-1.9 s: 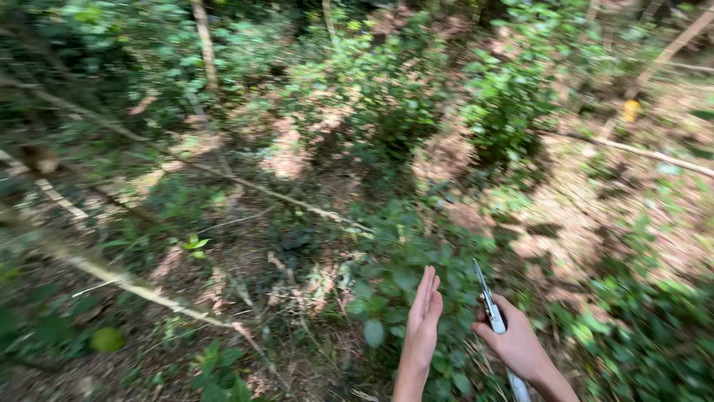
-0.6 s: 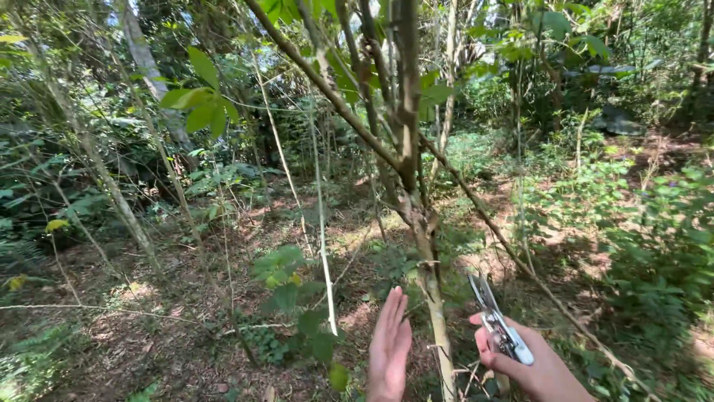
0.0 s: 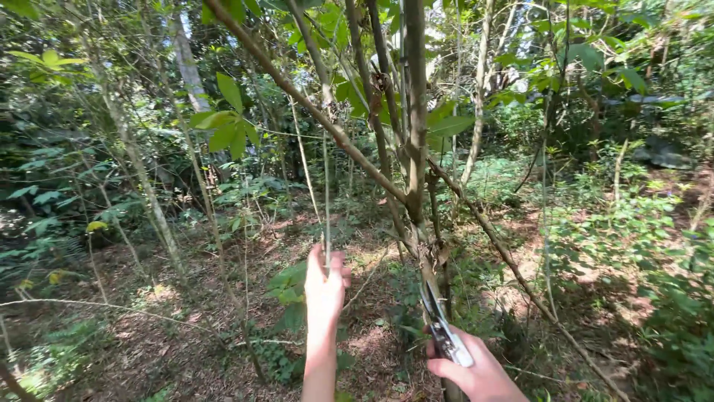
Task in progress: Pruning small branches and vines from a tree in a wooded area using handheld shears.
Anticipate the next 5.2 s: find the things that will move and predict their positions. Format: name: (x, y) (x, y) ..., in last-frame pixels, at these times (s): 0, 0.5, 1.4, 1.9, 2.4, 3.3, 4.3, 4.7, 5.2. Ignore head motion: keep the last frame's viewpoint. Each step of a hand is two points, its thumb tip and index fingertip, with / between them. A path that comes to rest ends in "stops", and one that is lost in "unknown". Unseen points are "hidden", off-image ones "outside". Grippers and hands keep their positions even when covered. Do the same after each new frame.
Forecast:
silver pruning shears: (445, 337) (420, 329) (419, 354) hidden hidden (454, 366) outside outside outside
green stem with palmate leaves: (327, 212) (330, 285) (385, 280) (385, 246) (393, 251) (361, 262) (448, 284) (507, 303) (600, 380)
left hand: (335, 256)/(323, 245) (342, 356)/(352, 362) (357, 319)/(360, 311) (397, 299)/(405, 305) (409, 295)/(416, 295) (374, 298)/(380, 308) outside outside outside/(622, 382)
right hand: (431, 367)/(423, 341) (408, 358)/(399, 333) (401, 372)/(396, 352) unknown

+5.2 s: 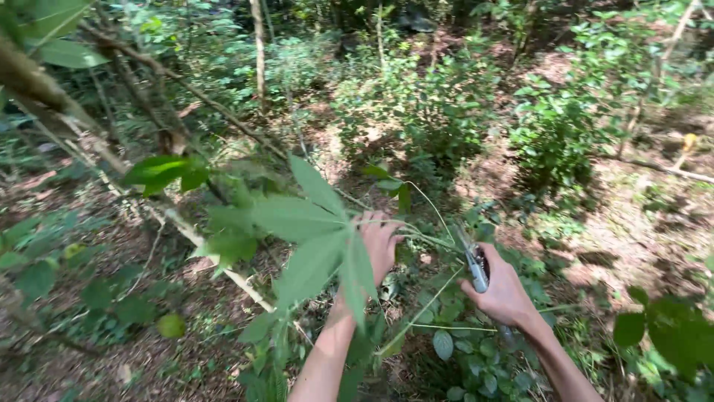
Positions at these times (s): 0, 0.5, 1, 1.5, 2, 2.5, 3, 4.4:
silver pruning shears: (477, 269) (616, 301) outside outside outside (598, 347) (465, 276) (189, 98)
green stem with palmate leaves: (385, 227) (500, 283) (640, 359) outside outside hidden hidden hidden
left hand: (398, 237)/(398, 221) (513, 301)/(518, 293) outside outside (684, 400)/(675, 388) (550, 305)/(541, 283) (420, 251)/(410, 221) outside
right hand: (460, 284)/(473, 253) (582, 309)/(583, 280) outside outside outside (562, 348)/(569, 326) (441, 294)/(444, 260) (162, 138)/(166, 114)

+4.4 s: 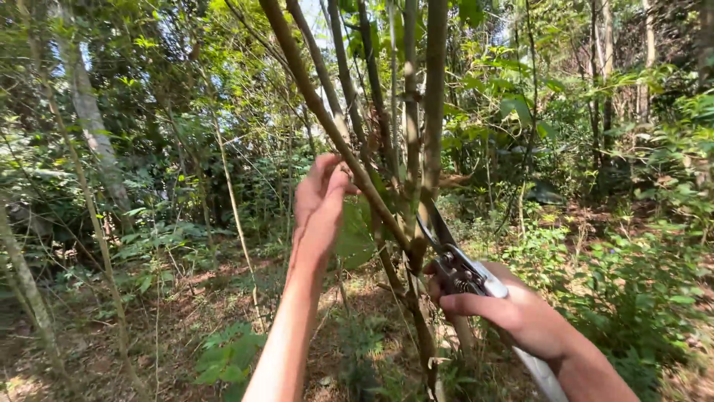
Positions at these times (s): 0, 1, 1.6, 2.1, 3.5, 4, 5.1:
silver pruning shears: (466, 276) (451, 247) (463, 248) (417, 233) (331, 224) (332, 234) (333, 232)
dark dead branch piece: (369, 61) (346, 39) (300, 73) (258, 148) hidden hidden hidden
long green shoot with palmate leaves: (393, 78) (393, 78) (393, 78) (393, 78) (393, 78) (393, 78) (408, 81)
left hand: (344, 167)/(350, 156) (351, 58)/(358, 65) (312, 77)/(322, 88) (273, 141)/(254, 133) (343, 164)/(317, 141) (298, 112)/(258, 85) (302, 104)/(297, 88)
right hand: (451, 302)/(438, 281) (434, 273)/(432, 253) (444, 274)/(428, 253) (400, 255)/(408, 250) (326, 242)/(322, 237) (332, 254)/(328, 244) (334, 255)/(340, 249)

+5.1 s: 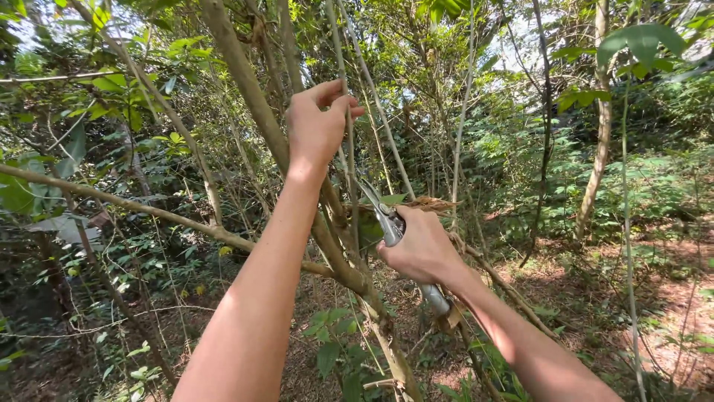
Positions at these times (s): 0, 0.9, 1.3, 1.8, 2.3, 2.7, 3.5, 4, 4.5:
silver pruning shears: (389, 226) (390, 233) (402, 246) (434, 271) (511, 270) (515, 273) (537, 270) (710, 327) outside
long green shoot with palmate leaves: (340, 67) (332, 69) (327, 74) (329, 78) (358, 69) (383, 114) (418, 151) (518, 121) (541, 130)
left hand: (344, 97)/(344, 80) (344, 98)/(349, 93) (345, 94)/(350, 99) (355, 97)/(363, 108) (391, 64)/(408, 86) (411, 44)/(431, 72) (442, 34)/(453, 63) (561, 153)/(580, 172) (579, 150)/(584, 212)
right hand: (387, 250)/(399, 243) (391, 254)/(394, 241) (397, 265)/(398, 243) (427, 292)/(427, 281) (494, 296)/(482, 256) (497, 302)/(504, 250) (545, 292)/(552, 265) (698, 347)/(711, 305) outside

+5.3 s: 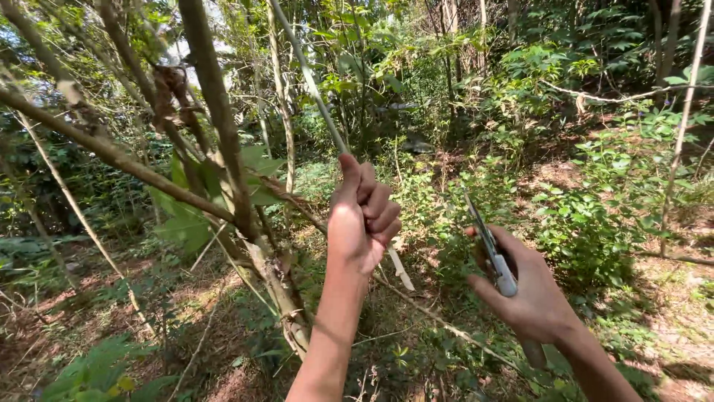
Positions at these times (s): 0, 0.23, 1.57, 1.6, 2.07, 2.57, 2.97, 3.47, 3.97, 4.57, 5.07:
silver pruning shears: (498, 264) (501, 236) (421, 131) (423, 134) (458, 138) (451, 158) (448, 174) (443, 197) (439, 256) (480, 341) (519, 380)
long green shoot with palmate leaves: (325, 112) (369, 133) (380, 100) (379, 100) (424, 101) (391, 92) (385, 90) (372, 107) (361, 129) (343, 175) (354, 190)
left hand: (333, 158)/(357, 202) (387, 185)/(402, 230) (445, 197)/(418, 204) (447, 198)/(419, 206) (377, 165)/(370, 129) outside outside outside/(339, 10) (369, 102)/(368, 108) (335, 160)/(338, 152) (379, 216)/(382, 219)
right hand: (464, 284)/(469, 233) (468, 258)/(466, 223) (404, 158)/(425, 156) (406, 161)/(426, 157) (436, 170)/(448, 153) (429, 175)/(432, 176) (424, 197)/(437, 193) (419, 218)/(430, 211) (419, 275)/(436, 269) (465, 359)/(477, 339) (500, 398)/(505, 382)

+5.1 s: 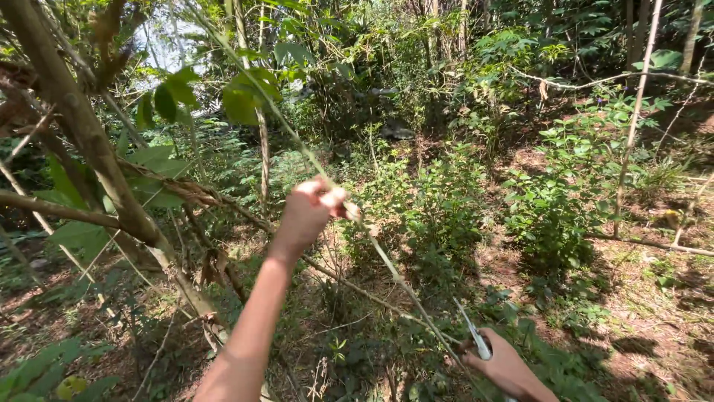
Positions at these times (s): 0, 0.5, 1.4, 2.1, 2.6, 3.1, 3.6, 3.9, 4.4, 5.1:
silver pruning shears: (480, 343) (471, 324) outside outside outside outside outside outside outside outside
long green shoot with palmate leaves: (318, 168) (360, 189) (432, 266) (541, 299) (564, 320) (547, 326) (571, 334) (609, 321) (641, 336) outside
left hand: (341, 191)/(345, 195) (414, 258)/(414, 257) (460, 275)/(471, 276) (598, 324)/(613, 335) (625, 348)/(638, 358) (630, 371)/(640, 378) outside/(677, 393) outside outside outside
right hand: (462, 359)/(468, 346) (452, 341)/(458, 333) outside outside outside outside outside outside outside outside

